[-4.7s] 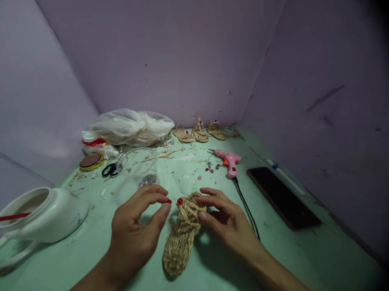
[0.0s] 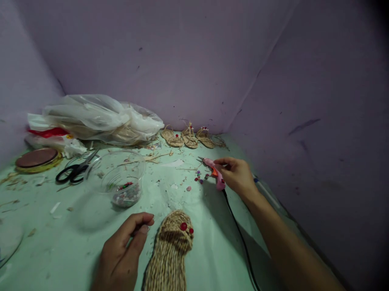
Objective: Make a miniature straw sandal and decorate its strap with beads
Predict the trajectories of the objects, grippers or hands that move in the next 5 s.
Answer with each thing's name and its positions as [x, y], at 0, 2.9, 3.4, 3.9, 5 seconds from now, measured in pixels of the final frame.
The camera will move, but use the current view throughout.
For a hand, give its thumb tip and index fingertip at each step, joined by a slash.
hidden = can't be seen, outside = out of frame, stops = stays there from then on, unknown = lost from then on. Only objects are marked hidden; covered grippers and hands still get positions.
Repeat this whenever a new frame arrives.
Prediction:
clear plastic cup of beads: [120, 178] [139, 214] [140, 216] [140, 216] [117, 178]
left hand: [148, 224]/[149, 218] [115, 190]/[130, 186] [116, 190]/[134, 180] [118, 187]/[135, 183] [80, 197]/[75, 186]

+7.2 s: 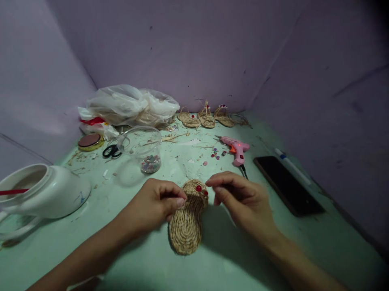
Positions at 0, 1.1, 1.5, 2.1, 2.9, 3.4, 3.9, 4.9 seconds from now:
small red bead: [185, 200] hidden hidden hidden hidden [186, 192] [193, 199] [195, 202]
left hand: [187, 203]/[186, 207] [188, 207]/[195, 208] [195, 210]/[192, 214] [201, 214]/[195, 218] [195, 194]/[187, 203] [190, 187]/[184, 197] [197, 192]/[190, 210] [200, 199]/[194, 212]
right hand: [214, 187]/[208, 186] [190, 211]/[199, 227] [195, 220]/[202, 247] [198, 221]/[213, 243] [218, 189]/[239, 213] [217, 204]/[214, 211] [204, 202]/[193, 195] [198, 205]/[196, 200]

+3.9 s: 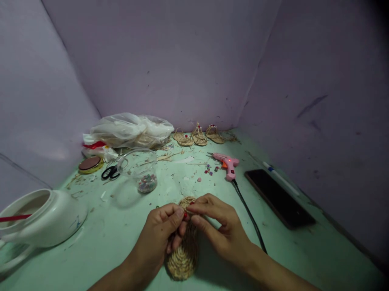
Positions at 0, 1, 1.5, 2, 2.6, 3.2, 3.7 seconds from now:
pink hot glue gun: [228, 162] [228, 162] [226, 163] [220, 158] [209, 176] [208, 190] [227, 178]
small red bead: [185, 216] [187, 218] [169, 196] [166, 194] [165, 197] [165, 195] [167, 200]
left hand: [189, 208]/[183, 227] [192, 215]/[188, 229] [171, 195]/[169, 201] [168, 192]/[166, 199] [168, 197]/[166, 205] [167, 195]/[164, 201] [170, 198]/[168, 204]
right hand: [196, 218]/[184, 211] [190, 221]/[188, 216] [227, 172]/[229, 175] [219, 168]/[216, 168] [213, 198]/[202, 190] [213, 197]/[210, 211] [231, 186]/[220, 193]

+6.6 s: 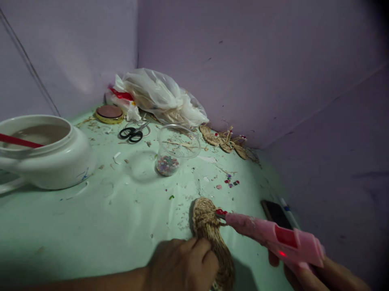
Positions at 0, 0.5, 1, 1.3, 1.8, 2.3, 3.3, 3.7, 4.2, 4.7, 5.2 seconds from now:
woven straw sandal: [211, 240] [212, 240] [213, 239] [217, 242] [214, 239] [216, 241] [216, 240] [215, 240] [214, 240] [218, 240] [219, 240]
pink hot glue gun: hidden [284, 217] [241, 184] [240, 188] stops
small red bead: hidden hidden [214, 262] [206, 204] [213, 208] [213, 210] [212, 209] [211, 209] [216, 210] [214, 209] [211, 211]
left hand: [207, 268]/[206, 273] [205, 262]/[207, 271] [207, 257]/[213, 264] [203, 200]/[206, 207] [209, 205]/[211, 216] [211, 207]/[211, 217] [210, 206]/[210, 217] [208, 207]/[207, 213] [212, 201]/[210, 208] [218, 210]/[214, 216] [218, 206]/[208, 204]

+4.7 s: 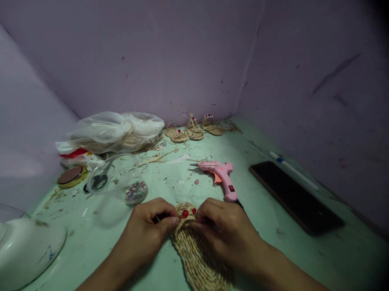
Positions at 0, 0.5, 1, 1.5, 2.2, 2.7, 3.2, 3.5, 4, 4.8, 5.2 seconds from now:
left hand: [180, 219]/[179, 227] [176, 216]/[175, 215] [180, 215]/[182, 218] [181, 214]/[181, 222] [182, 214]/[178, 223] [183, 212]/[180, 222] [183, 215]/[182, 225] [183, 217]/[181, 225] [179, 208]/[180, 221] [80, 220]/[83, 212] [66, 202]/[53, 183]
right hand: [197, 223]/[199, 228] [196, 221]/[207, 219] [194, 209]/[192, 211] [193, 210]/[192, 213] [190, 214]/[193, 212] [188, 213]/[190, 213] [187, 213]/[190, 212] [188, 213]/[191, 213] [188, 209]/[190, 211] [210, 190]/[212, 183] [214, 188]/[216, 180]

